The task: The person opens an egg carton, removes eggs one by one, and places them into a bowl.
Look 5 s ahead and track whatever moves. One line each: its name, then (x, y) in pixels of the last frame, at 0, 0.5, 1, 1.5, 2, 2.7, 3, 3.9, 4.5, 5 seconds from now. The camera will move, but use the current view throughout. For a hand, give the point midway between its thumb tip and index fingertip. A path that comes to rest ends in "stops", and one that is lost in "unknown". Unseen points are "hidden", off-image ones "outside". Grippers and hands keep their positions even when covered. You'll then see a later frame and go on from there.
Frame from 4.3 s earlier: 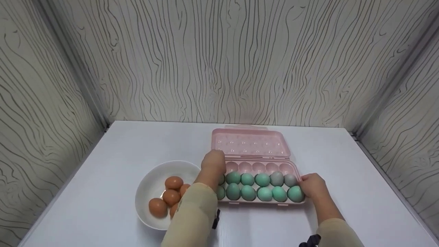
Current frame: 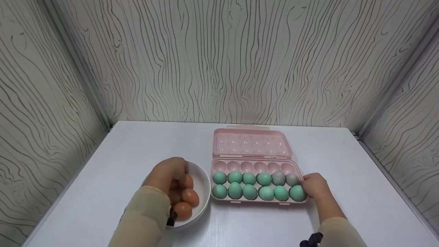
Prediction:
pale gray egg: (292, 179) (292, 179) (292, 179) (292, 179) (292, 179) (290, 179) (290, 179) (290, 179) (290, 179) (294, 169)

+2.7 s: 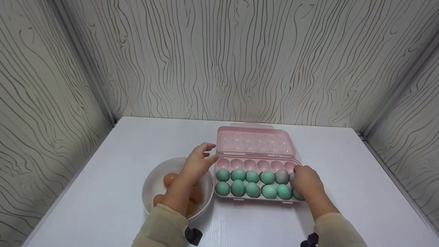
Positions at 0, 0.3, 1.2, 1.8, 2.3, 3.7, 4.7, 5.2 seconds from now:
pale gray egg: (294, 178) (293, 178) (294, 178) (294, 178) (298, 168) (249, 159) (239, 158) (221, 149)
left hand: (223, 156) (223, 158) (224, 159) (225, 159) (225, 160) (248, 163) (247, 163) (230, 153)
right hand: (299, 182) (299, 181) (301, 180) (298, 181) (301, 173) (254, 163) (247, 163) (251, 165)

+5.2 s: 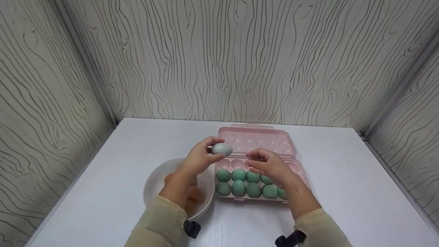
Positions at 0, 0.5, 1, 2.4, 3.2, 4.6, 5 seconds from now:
pale gray egg: (222, 150) (198, 144) (185, 156) hidden (185, 178) stops
left hand: (230, 154) (208, 149) (195, 162) unknown
right hand: (252, 165) (255, 166) (258, 167) (261, 166) (264, 163) (289, 165) (286, 172)

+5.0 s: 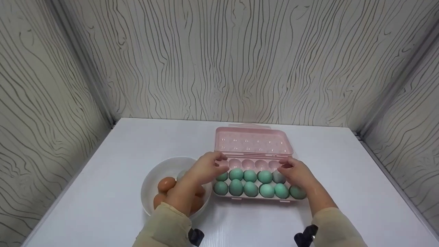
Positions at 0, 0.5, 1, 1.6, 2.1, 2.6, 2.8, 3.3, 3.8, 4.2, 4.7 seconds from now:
pale gray egg: (279, 176) (278, 176) (278, 176) (280, 175) (280, 165) (269, 158) (264, 157) (249, 160) (243, 161) (239, 162) (231, 158)
left hand: (234, 169) (236, 170) (236, 173) (236, 173) (236, 173) (240, 170) (244, 166) (252, 166) (253, 166) (251, 168) (241, 163)
right hand: (283, 171) (281, 178) (282, 179) (283, 180) (282, 169) (271, 162) (266, 161) (252, 162) (246, 163) (246, 162) (252, 159)

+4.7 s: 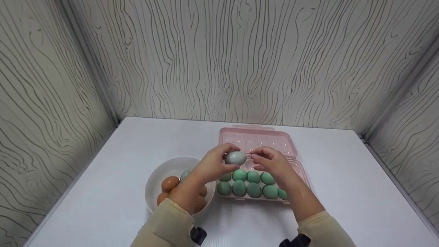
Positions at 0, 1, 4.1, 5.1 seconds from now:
pale gray egg: (235, 158) (205, 163) (189, 181) (189, 181)
left hand: (245, 164) (213, 171) (204, 174) (233, 154)
right hand: (256, 160) (259, 163) (266, 161) (280, 160)

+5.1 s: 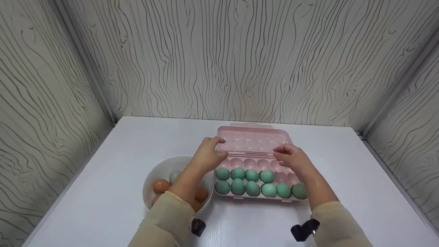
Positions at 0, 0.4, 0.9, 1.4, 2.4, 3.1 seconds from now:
mint green egg: (266, 176) (266, 176) (265, 176) (266, 175) (266, 163) (255, 159)
left hand: (231, 153) (240, 156) (241, 159) (242, 160) (239, 158) (249, 160)
right hand: (278, 158) (274, 167) (269, 179) (268, 180) (268, 167) (258, 162)

